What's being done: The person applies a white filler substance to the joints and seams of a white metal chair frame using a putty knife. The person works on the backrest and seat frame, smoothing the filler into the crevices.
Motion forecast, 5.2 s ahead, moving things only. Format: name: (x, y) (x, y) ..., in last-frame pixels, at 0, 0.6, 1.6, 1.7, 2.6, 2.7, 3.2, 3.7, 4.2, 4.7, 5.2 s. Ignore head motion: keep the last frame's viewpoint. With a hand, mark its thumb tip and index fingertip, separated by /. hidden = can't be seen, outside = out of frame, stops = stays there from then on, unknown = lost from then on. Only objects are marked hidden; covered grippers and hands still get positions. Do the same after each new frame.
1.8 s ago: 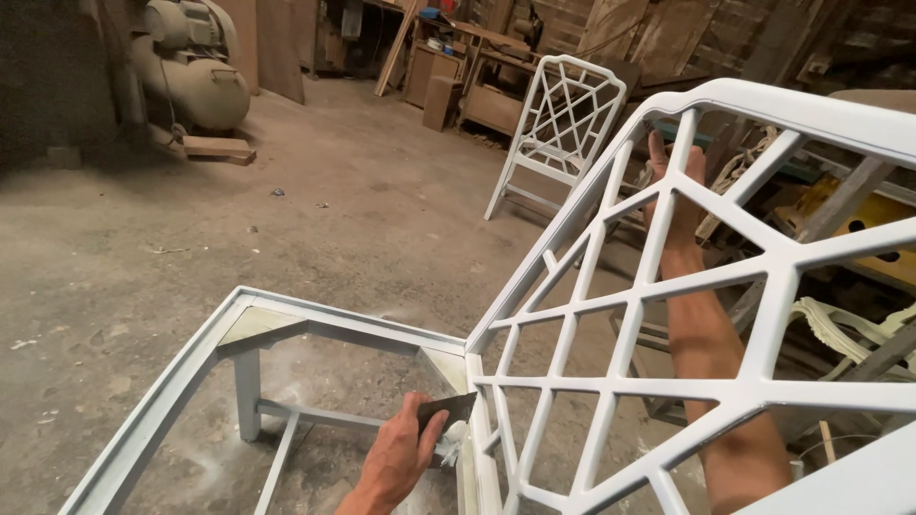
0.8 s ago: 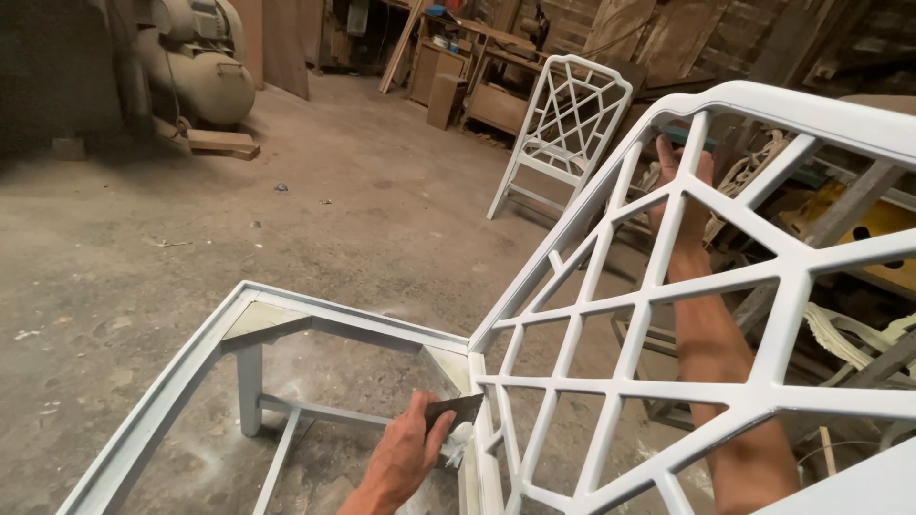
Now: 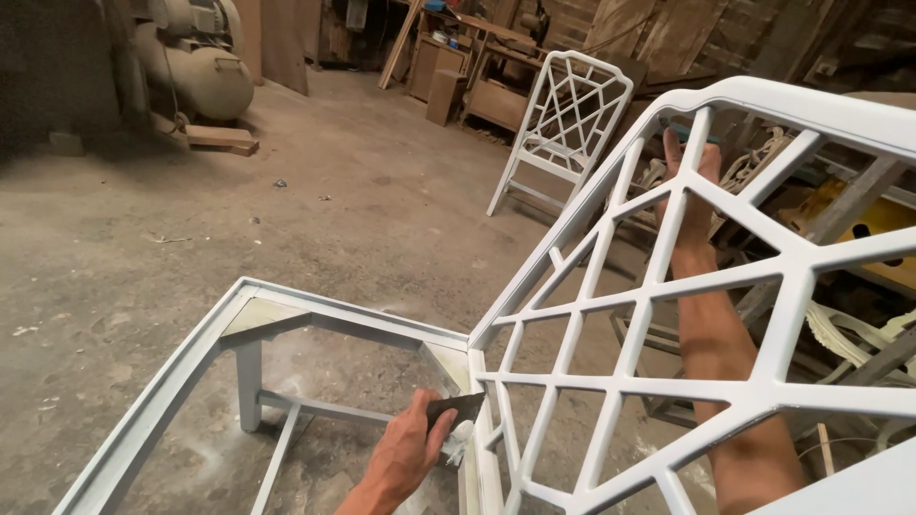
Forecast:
dark metal scraper plate with white filler: (455, 418) (455, 418) (456, 418) (456, 418) (453, 410) (452, 412) (450, 406) (382, 420) outside outside outside
narrow putty knife: (687, 133) (685, 137) (679, 135) (683, 132) (737, 229) (743, 240) outside outside outside outside outside
left hand: (451, 416)/(438, 411) (452, 416)/(440, 411) (455, 418)/(441, 410) (455, 418)/(442, 412) (451, 413)/(438, 410) (448, 413)/(436, 409) (444, 409)/(436, 402) (331, 414)/(336, 408) outside outside outside
right hand: (670, 138)/(683, 162) (665, 140)/(679, 161) (660, 150)/(674, 159) (669, 146)/(691, 172) (692, 215)/(694, 200) (715, 257)/(712, 246) outside outside outside outside outside

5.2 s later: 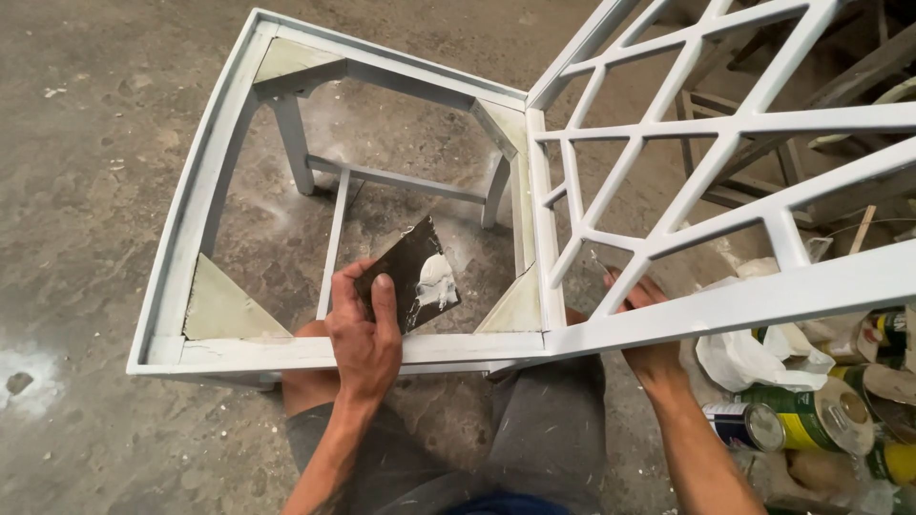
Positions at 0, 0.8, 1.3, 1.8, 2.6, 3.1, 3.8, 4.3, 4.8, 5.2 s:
dark metal scraper plate with white filler: (409, 278) (412, 273) (412, 272) (412, 271) (412, 273) (410, 275) (407, 278) (324, 238) (240, 215) (223, 198)
narrow putty knife: (605, 267) (605, 250) (599, 252) (603, 249) (599, 249) (615, 274) (613, 305) (611, 340) (519, 163) (504, 182)
left hand: (374, 275)/(374, 264) (377, 275)/(374, 262) (377, 274)/(373, 263) (377, 274)/(374, 263) (376, 277)/(373, 266) (376, 278)/(372, 267) (379, 279)/(373, 268) (287, 222)/(292, 225) (208, 159)/(182, 192) (192, 154)/(171, 187)
right hand: (605, 282)/(605, 274) (636, 269)/(615, 244) (604, 262)/(607, 245) (602, 259)/(601, 242) (599, 268)/(602, 250) (619, 292)/(612, 286) (681, 326)/(682, 318) (601, 357)/(605, 333) (544, 152)/(540, 164) (512, 157)/(525, 176)

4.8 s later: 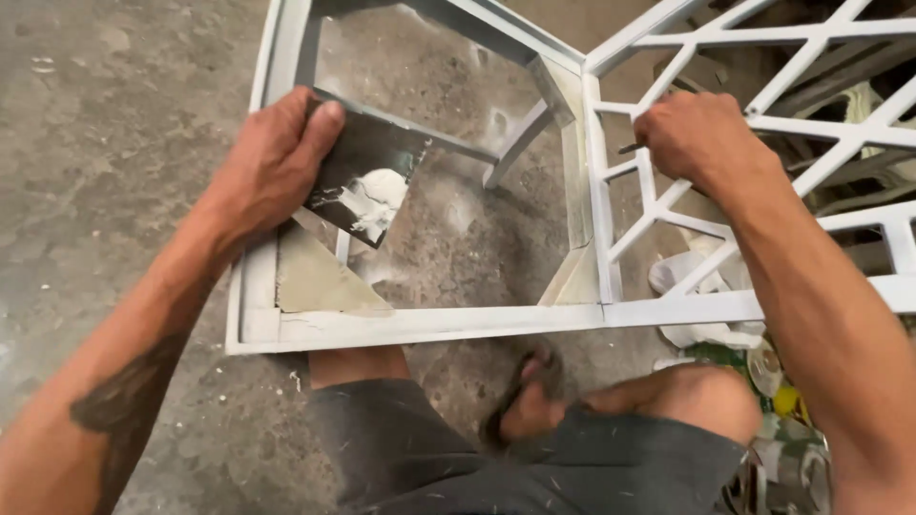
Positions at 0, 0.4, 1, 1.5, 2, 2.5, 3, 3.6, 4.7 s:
dark metal scraper plate with white filler: (365, 175) (348, 153) (344, 152) (345, 150) (434, 81) (458, 102) (467, 117) (485, 122) (465, 75)
narrow putty knife: (635, 145) (602, 159) (604, 163) (614, 117) (676, 48) (565, 179) (563, 181) (523, 162) (586, 154)
left hand: (336, 101)/(296, 139) (316, 92)/(285, 131) (309, 90)/(285, 131) (310, 90)/(292, 124) (401, 16)/(388, 42) (448, 72)/(428, 76) (462, 85)/(449, 71) (485, 95)/(475, 77) (470, 58)/(457, 40)
right hand: (674, 139)/(655, 149) (616, 135)/(628, 157) (607, 138)/(627, 156) (636, 100)/(632, 111) (681, 75)/(674, 59) (576, 204)/(564, 177) (564, 194)/(561, 160) (529, 200)/(513, 162) (592, 187)/(583, 157)

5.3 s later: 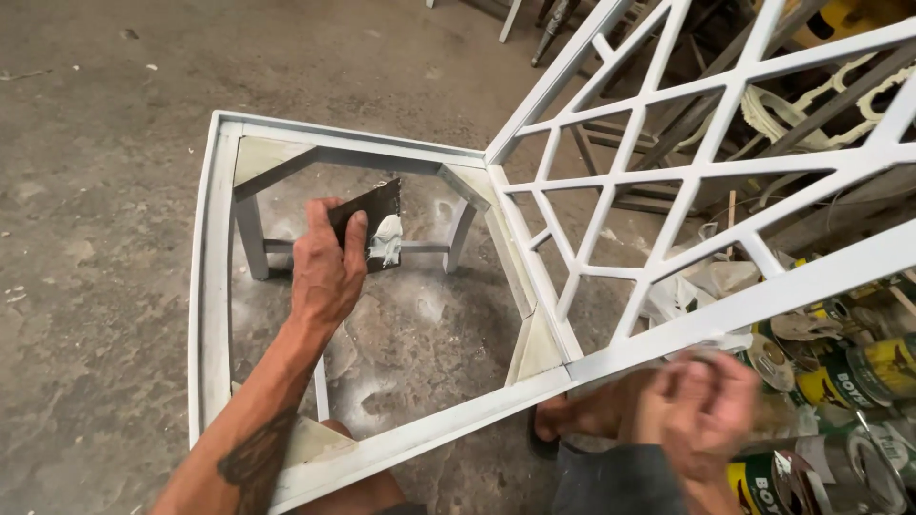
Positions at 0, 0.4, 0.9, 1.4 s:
dark metal scraper plate with white filler: (368, 227) (371, 230) (396, 234) (500, 366)
narrow putty knife: (694, 366) (845, 343) (764, 309) hidden
left hand: (358, 215)/(343, 212) (360, 216)/(344, 215) (386, 221)/(369, 218) (473, 346)/(471, 348)
right hand: (694, 365)/(697, 352) (839, 346)/(839, 340) (760, 316)/(767, 301) (700, 248)/(699, 244)

